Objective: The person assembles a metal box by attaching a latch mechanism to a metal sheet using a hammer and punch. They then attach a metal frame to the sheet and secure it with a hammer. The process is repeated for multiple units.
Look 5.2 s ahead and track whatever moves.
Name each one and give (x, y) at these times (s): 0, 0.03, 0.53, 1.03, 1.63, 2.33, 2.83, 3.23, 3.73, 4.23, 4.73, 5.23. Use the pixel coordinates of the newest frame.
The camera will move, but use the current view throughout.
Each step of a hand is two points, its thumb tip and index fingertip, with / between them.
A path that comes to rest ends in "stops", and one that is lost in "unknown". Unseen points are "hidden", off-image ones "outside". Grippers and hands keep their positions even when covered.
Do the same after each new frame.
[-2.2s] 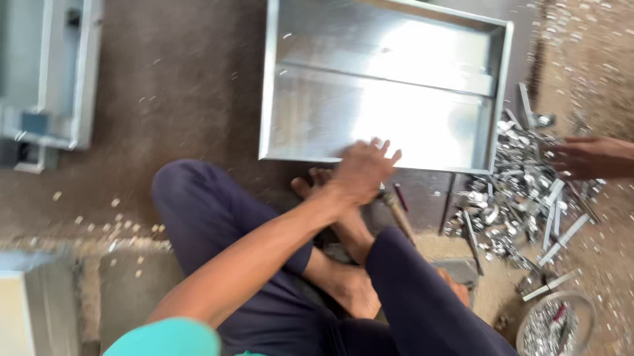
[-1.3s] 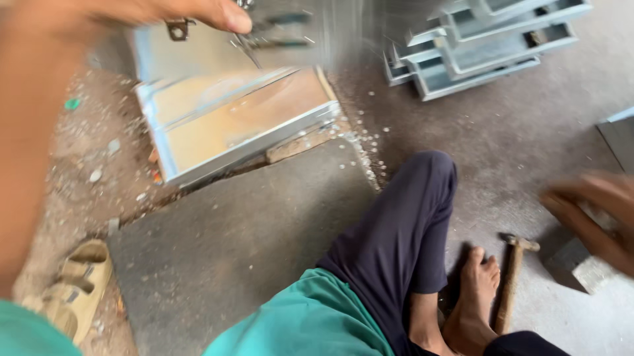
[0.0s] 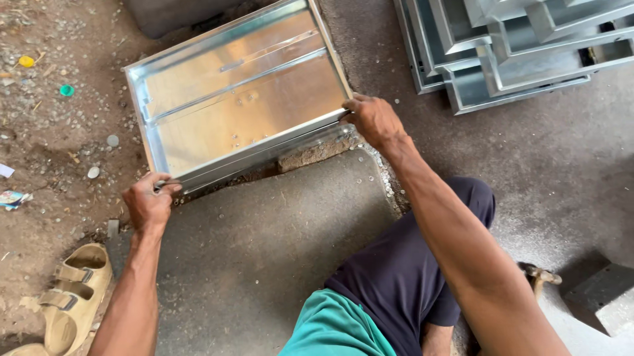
metal tray with fitted latch: (238, 94) (235, 96) (287, 81) hidden hidden hidden hidden hidden hidden hidden hidden hidden
plain sheet-metal lid: hidden hidden hidden outside outside outside outside outside (633, 331) (546, 296) (542, 300) (542, 300)
wooden-handled hammer: (537, 282) (537, 282) (537, 282) (537, 282) (537, 282) (537, 282) outside outside outside stops
dark iron block: (604, 299) (604, 299) (604, 299) (604, 299) (604, 299) (562, 318) (577, 353) (577, 353) (528, 339) hidden hidden hidden
left hand: (176, 184)/(169, 177) (176, 184)/(169, 178) (399, 184)/(402, 174) outside outside outside outside outside outside/(625, 282) (481, 280)/(488, 264) outside outside
right hand: (344, 117)/(343, 111) (345, 116)/(343, 112) (554, 103)/(563, 82) outside outside (539, 332)/(584, 320) outside outside (490, 340)/(519, 311) outside outside outside

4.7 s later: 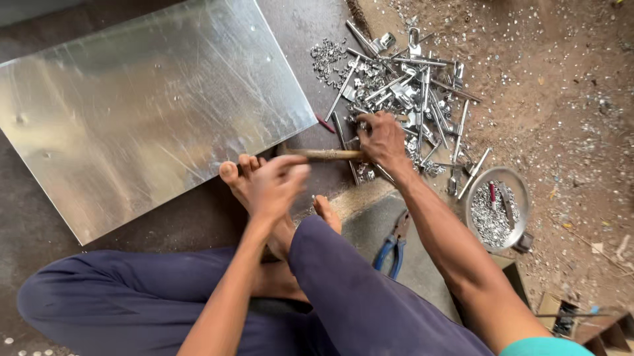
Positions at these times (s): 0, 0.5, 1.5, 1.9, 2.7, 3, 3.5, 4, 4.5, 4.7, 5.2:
wooden-handled hammer: (322, 154) (322, 154) (372, 199) (368, 225) (378, 227) stops
latch rod with hasp: hidden hidden hidden hidden hidden hidden (304, 96) (219, 116) (264, 106) (259, 123) (243, 191)
small metal guide bracket: hidden hidden hidden hidden (336, 192) (188, 142) (135, 166) (169, 159) (199, 154) (205, 153) (247, 219)
small metal guide bracket: hidden hidden hidden hidden hidden hidden (195, 141) (195, 141) (195, 141) (195, 141) (220, 138)
left hand: (304, 173)/(303, 165) (321, 160)/(313, 139) (326, 166)/(323, 153) (366, 165)/(365, 165) (329, 161)/(348, 163) (185, 144)/(190, 135) (140, 177)/(129, 155) (162, 156)/(171, 159) (188, 145)/(196, 150) (190, 141)/(201, 145) (205, 145)/(210, 140)
right hand: (361, 134)/(364, 120) (337, 148)/(335, 147) (372, 218)/(377, 192) (382, 215)/(387, 209) (371, 168)/(383, 161) (387, 151)/(401, 153) (316, 127)/(310, 126) (232, 138)/(228, 145) (276, 130)/(267, 139) (278, 145)/(268, 148) (266, 177)/(273, 188)

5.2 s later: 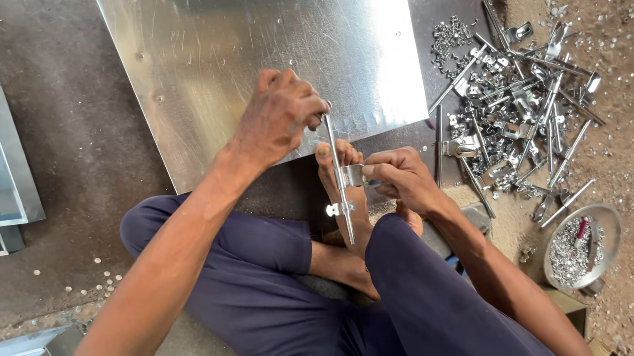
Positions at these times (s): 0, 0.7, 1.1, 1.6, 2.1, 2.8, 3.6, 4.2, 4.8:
latch rod with hasp: (342, 178) (355, 108) (311, 111) (294, 132) (295, 133) (294, 143) (295, 139) stops
small metal guide bracket: (340, 209) (374, 78) (337, 88) (289, 107) (287, 108) (282, 95) stops
small metal guide bracket: (323, 109) (335, 117) (295, 117) (299, 146) (301, 145) (294, 157) (298, 149) (294, 150) (291, 150)
small metal latch staple: (280, 109) (288, 115) (320, 153) (328, 136) (326, 131) (322, 140) stops
red marking pen: (420, 125) (420, 125) (420, 125) hidden hidden (448, 94) (480, 87) (322, 148) (312, 148)
left hand: (316, 118)/(322, 114) (296, 122)/(293, 117) (309, 159)/(309, 149) (280, 165)/(274, 150) (283, 147)/(280, 138) (290, 128)/(262, 73) (297, 144)/(278, 79) (299, 140)/(278, 80) (299, 138)/(279, 78)
right hand: (370, 171)/(376, 185) (382, 132)/(364, 134) (335, 142)/(321, 132) (320, 130)/(315, 122) (329, 138)/(310, 120) (432, 94)/(435, 90) (461, 86)/(464, 78) (304, 160)/(301, 148) (294, 163)/(288, 153)

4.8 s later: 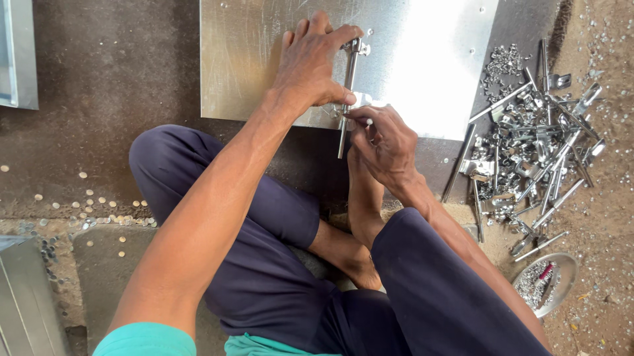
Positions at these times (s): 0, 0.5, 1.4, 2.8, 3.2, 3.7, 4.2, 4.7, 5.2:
latch rod with hasp: (350, 99) (349, 100) (348, 101) (357, 104) (357, 100) (357, 98) (358, 98) (339, 145) (341, 150)
small metal guide bracket: (358, 47) (360, 49) (356, 50) (366, 43) (366, 43) (366, 43) (365, 40) (372, 152) (374, 156)
small metal guide bracket: (341, 113) (342, 114) (344, 116) (359, 119) (358, 116) (358, 114) (357, 111) (304, 136) (317, 148)
small metal latch staple: (379, 112) (379, 112) (379, 112) (379, 112) (383, 107) (383, 106) (381, 107) (381, 107) (451, 165)
red marking pen: (361, 119) (371, 114) (381, 44) (420, 120) (405, 120) (417, 117) (449, 135) (444, 158) (456, 157)
left hand: (355, 104)/(361, 34) (356, 103)/(361, 33) (354, 104)/(360, 36) (371, 114)/(372, 95) (378, 119)/(379, 102) (379, 119)/(376, 103) (378, 124)/(383, 93) (335, 175)/(364, 152) (341, 162)/(334, 156)
right hand: (355, 124)/(355, 112) (360, 105)/(367, 94) (377, 46)/(376, 38) (410, 113)/(410, 107) (396, 120)/(398, 109) (401, 113)/(404, 105) (430, 131)/(437, 116) (424, 141)/(432, 143) (451, 157)/(459, 154)

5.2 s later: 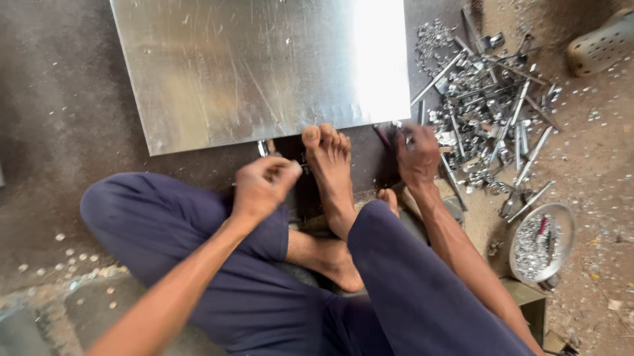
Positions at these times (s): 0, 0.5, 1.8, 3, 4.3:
plain sheet-metal lid: (266, 61) (302, 59) (294, 64) stops
wooden-handled hammer: (416, 209) (416, 209) (417, 201) (472, 163) (408, 144)
small metal guide bracket: (256, 163) (267, 172) stops
small metal latch staple: (408, 140) (402, 117) hidden hidden hidden
steel punch: hidden hidden (286, 164) (299, 100) (303, 70)
left hand: (291, 166)/(287, 163) (225, 91)/(244, 103) (287, 175)/(289, 173) (305, 108)/(305, 97) (324, 80)/(326, 72)
right hand: (403, 133)/(411, 128) (444, 80)/(447, 105) (420, 221)/(428, 219) (396, 192)/(394, 176) (415, 190)/(418, 174)

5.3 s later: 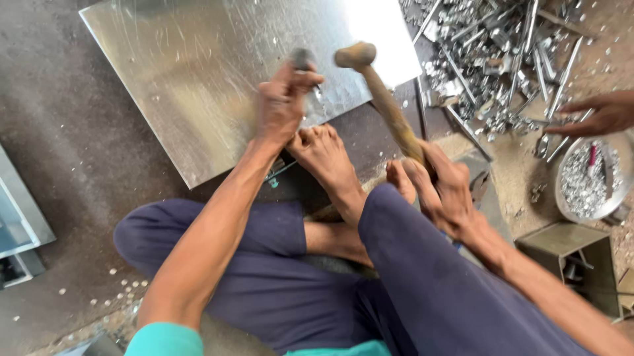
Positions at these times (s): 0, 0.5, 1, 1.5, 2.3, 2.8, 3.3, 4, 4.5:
plain sheet-metal lid: (253, 64) (253, 64) (253, 64) (244, 81) stops
wooden-handled hammer: (388, 109) (482, 103) (398, 107) (417, 35) (319, 73) (355, 72) (475, 66) (415, 182) (400, 155)
steel punch: (305, 67) (320, 82) (308, 76) (102, 169) (249, 63) (249, 57) (271, 61) (265, 168) hidden
left hand: (317, 74)/(318, 68) (323, 94)/(322, 79) (306, 83)/(311, 76) (113, 156)/(119, 152) (254, 73)/(256, 67) (257, 72)/(257, 64) (274, 69)/(277, 59) (268, 174)/(270, 171) (270, 163)/(256, 145)
right hand: (415, 165)/(414, 143) (464, 173)/(455, 160) (421, 154)/(421, 146) (408, 94)/(426, 91) (356, 130)/(356, 122) (369, 136)/(370, 141) (416, 138)/(404, 118) (438, 206)/(439, 186) (408, 123)/(397, 95)

